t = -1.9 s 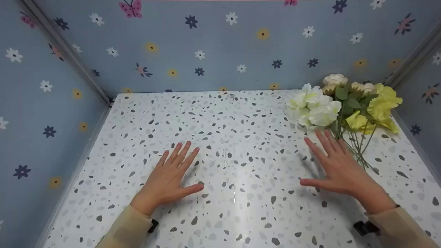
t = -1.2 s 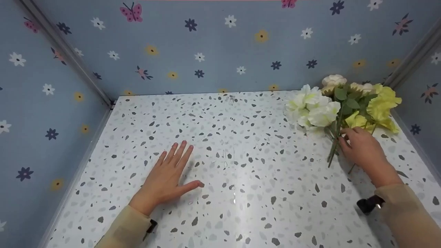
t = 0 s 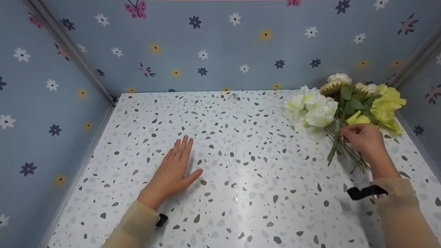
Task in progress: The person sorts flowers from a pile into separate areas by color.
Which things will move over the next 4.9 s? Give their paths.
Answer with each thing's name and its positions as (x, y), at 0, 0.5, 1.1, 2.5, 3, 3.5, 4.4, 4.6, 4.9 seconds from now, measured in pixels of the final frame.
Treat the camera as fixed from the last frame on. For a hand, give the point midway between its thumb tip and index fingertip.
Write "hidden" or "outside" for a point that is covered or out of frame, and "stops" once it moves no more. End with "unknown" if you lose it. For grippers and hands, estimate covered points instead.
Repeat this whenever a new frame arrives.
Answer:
sunflower with green leaves: (337, 98) (323, 81) (277, 88) (278, 107) (179, 96) (128, 112) (123, 115) stops
left hand: (191, 151) (204, 133) (233, 138) (234, 148) (156, 137) (113, 148) (102, 153) stops
right hand: (336, 127) (308, 118) (262, 123) (249, 134) (296, 125) (335, 130) (332, 136) stops

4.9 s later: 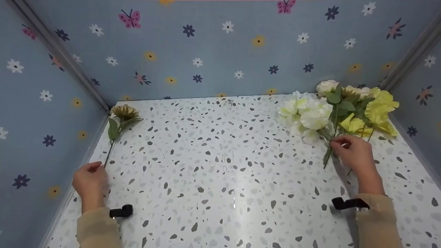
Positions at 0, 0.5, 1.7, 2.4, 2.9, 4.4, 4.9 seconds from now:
white flower: (318, 120) (347, 105) (265, 134) (261, 131) (261, 131) (161, 121) (162, 123)
left hand: (95, 162) (107, 146) (246, 178) (247, 183) (245, 180) (152, 146) (151, 150)
right hand: (326, 138) (339, 122) (254, 146) (250, 149) (251, 149) (327, 136) (326, 139)

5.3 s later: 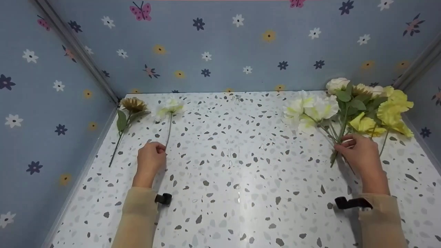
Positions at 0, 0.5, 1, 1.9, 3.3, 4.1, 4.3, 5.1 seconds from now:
white flower: (325, 110) (324, 111) (328, 114) (341, 96) (271, 118) (280, 121) (279, 121) (276, 119)
left hand: (158, 147) (160, 147) (161, 145) (173, 137) (252, 177) (253, 179) (252, 178) (235, 163)
right hand: (332, 139) (329, 139) (332, 137) (347, 123) (259, 146) (258, 147) (257, 148) (262, 145)

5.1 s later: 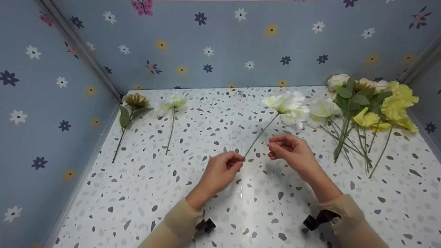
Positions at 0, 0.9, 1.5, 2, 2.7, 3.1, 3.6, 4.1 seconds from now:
white flower: (278, 114) (172, 94) (178, 107) stops
yellow flower: (395, 114) (395, 114) (395, 114) (397, 115) (406, 109) (391, 81) (297, 93) (270, 101)
left hand: (237, 158) (163, 134) (162, 140) (162, 143) (161, 141) (176, 130) (231, 148) (251, 166)
right hand: (265, 140) (359, 127) (390, 142) (381, 141) (387, 132) (371, 113) (288, 126) (262, 142)

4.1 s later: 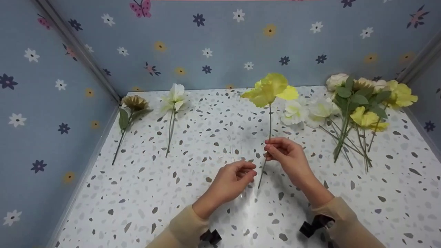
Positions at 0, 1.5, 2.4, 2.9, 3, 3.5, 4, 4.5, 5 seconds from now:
yellow flower: (269, 102) (270, 105) (218, 90) (218, 107) stops
left hand: (251, 167) (257, 174) (209, 142) (206, 149) stops
right hand: (262, 142) (260, 141) (331, 120) (348, 123) (347, 123) (339, 126) (337, 126) (338, 125) (342, 125)

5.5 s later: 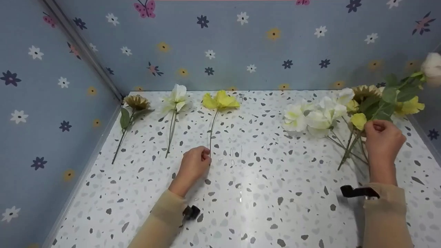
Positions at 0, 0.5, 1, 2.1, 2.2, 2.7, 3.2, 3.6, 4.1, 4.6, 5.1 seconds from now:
pale pink rose with leaves: (402, 91) (408, 72) (337, 82) (273, 102) (275, 104) (271, 103) (269, 105) (275, 109) (261, 105) (257, 116) (258, 116)
left hand: (204, 152) (206, 152) (209, 149) (252, 173) (252, 173) (252, 174) (252, 174) (247, 175) (243, 163) stops
right hand: (366, 119) (361, 106) (316, 114) (257, 144) (257, 144) (259, 143) (256, 145) (255, 146) (305, 135) (348, 131) (345, 136)

